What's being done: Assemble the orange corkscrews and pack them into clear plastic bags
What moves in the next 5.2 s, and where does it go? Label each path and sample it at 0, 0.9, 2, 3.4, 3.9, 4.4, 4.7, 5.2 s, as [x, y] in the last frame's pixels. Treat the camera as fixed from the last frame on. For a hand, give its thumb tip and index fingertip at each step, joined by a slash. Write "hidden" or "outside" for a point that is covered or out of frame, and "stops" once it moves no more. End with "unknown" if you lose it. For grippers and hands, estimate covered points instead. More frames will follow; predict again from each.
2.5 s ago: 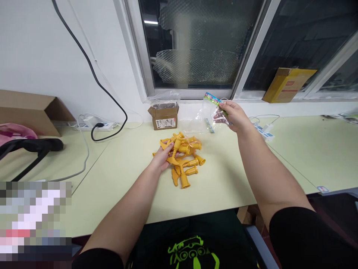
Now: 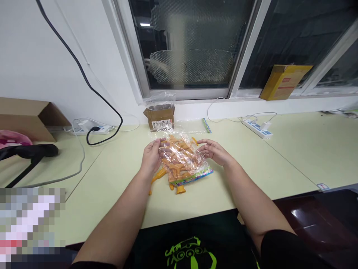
clear plastic bag with colorful header: [183, 158] [188, 161] [190, 152] [192, 145] [183, 163] [179, 143] [182, 160] [180, 144]
left hand: [161, 138]/[165, 140] [175, 148]/[174, 141] [177, 155]/[179, 151] [175, 158]/[178, 145] [180, 161]/[183, 152] [167, 145]/[162, 135] [161, 142]/[154, 139] [164, 144]/[152, 139]
right hand: [202, 147]/[198, 143] [199, 146]/[201, 145] [210, 138]/[209, 135] [215, 138]/[219, 124] [202, 150]/[197, 140] [202, 150]/[202, 138] [206, 152]/[203, 140] [201, 154]/[199, 145]

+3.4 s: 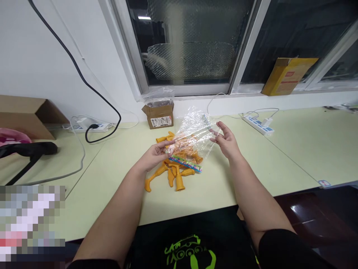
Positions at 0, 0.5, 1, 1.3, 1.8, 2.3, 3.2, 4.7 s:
clear plastic bag with colorful header: [191, 142] [182, 161] [178, 140] [181, 157] [179, 141] [190, 124] [192, 123] [193, 122]
left hand: [174, 155]/[177, 142] [179, 159]/[182, 149] [166, 142]/[161, 132] [160, 139]/[152, 137] [163, 141]/[150, 136] [167, 147]/[161, 140] [169, 152]/[170, 149] [173, 158]/[179, 154]
right hand: [214, 135]/[218, 120] [201, 147]/[196, 137] [201, 147]/[201, 135] [206, 149]/[203, 137] [200, 151]/[198, 142] [206, 127]/[207, 124] [197, 132]/[195, 126] [194, 140]/[190, 138]

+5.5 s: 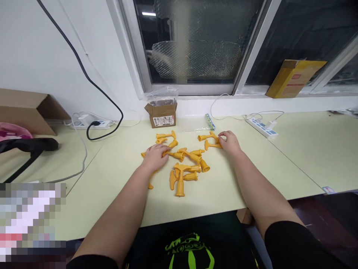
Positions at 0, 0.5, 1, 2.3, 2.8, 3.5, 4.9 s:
orange T-handle corkscrew: [176, 155] [174, 158] [171, 145] [173, 147] [177, 148] [182, 151] [178, 147]
left hand: [167, 154]/[171, 149] [170, 157]/[170, 156] [171, 150]/[169, 152] [177, 150]/[169, 144] [179, 151]/[174, 144] [179, 150]/[176, 141] [177, 151]/[175, 152]
right hand: [220, 138]/[218, 137] [197, 156]/[193, 153] [204, 150]/[201, 147] [202, 144]/[204, 143] [201, 144]/[202, 139] [196, 152]/[196, 148] [215, 148]/[214, 144]

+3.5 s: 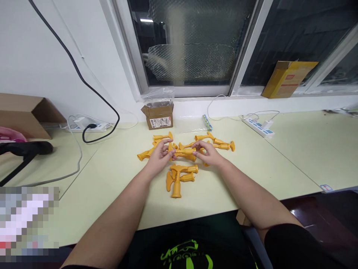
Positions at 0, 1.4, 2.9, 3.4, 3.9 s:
left hand: [176, 151]/[173, 142] [174, 151]/[172, 153] [176, 154]/[177, 148] [176, 149]/[174, 148] [179, 156]/[177, 154]
right hand: [193, 153]/[193, 149] [212, 148]/[212, 145] [192, 153]/[190, 149] [193, 154]/[191, 148] [192, 149]/[194, 152]

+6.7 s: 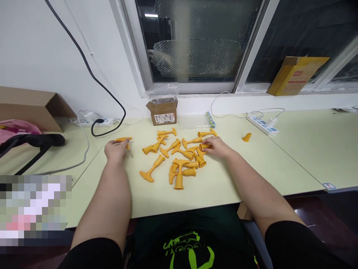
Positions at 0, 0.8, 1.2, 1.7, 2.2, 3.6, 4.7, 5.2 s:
orange T-handle corkscrew: [204, 147] [198, 136] [182, 145] [136, 132] [136, 140] [136, 142] stops
orange T-handle corkscrew: [210, 151] [210, 151] [210, 151] [210, 151] [210, 151] [211, 142] [184, 149] [165, 140]
orange corkscrew cap: hidden hidden hidden [225, 136] hidden [236, 140] stops
left hand: [130, 140]/[120, 142] [166, 145]/[167, 135] [180, 148]/[178, 142] [135, 130]/[133, 129] [140, 144]/[134, 137] [135, 141]/[136, 137] [179, 152]/[183, 151] [164, 134]/[161, 135]
right hand: [203, 150]/[202, 146] [209, 129]/[213, 134] [193, 143]/[199, 143] [224, 135]/[224, 132] [232, 135]/[235, 130] [214, 132]/[217, 137] [194, 144]/[198, 147] [202, 140]/[202, 136]

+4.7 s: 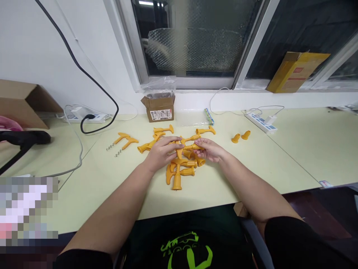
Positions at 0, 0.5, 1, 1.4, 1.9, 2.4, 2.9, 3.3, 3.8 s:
orange T-handle corkscrew: [182, 149] [162, 139] [111, 138] [117, 137] [119, 138] [124, 137] stops
orange T-handle corkscrew: [189, 139] [189, 139] [189, 139] [189, 139] [194, 140] [197, 139] [199, 137] [195, 133] [183, 148]
orange corkscrew cap: hidden [205, 136] [224, 135] stops
left hand: [177, 151]/[181, 149] [161, 132]/[157, 133] [119, 131]/[111, 133] [126, 144]/[113, 138] [124, 142]/[120, 141] [135, 141]/[130, 139] [132, 138]/[127, 137] [158, 140]/[159, 128] [177, 149]/[179, 141]
right hand: [193, 142]/[197, 145] [201, 139]/[201, 134] [223, 135]/[222, 132] [205, 139]/[201, 134] [201, 143]/[196, 138] [205, 142]/[201, 139] [203, 140]/[205, 138] [203, 134]/[204, 137] [194, 147]/[190, 148]

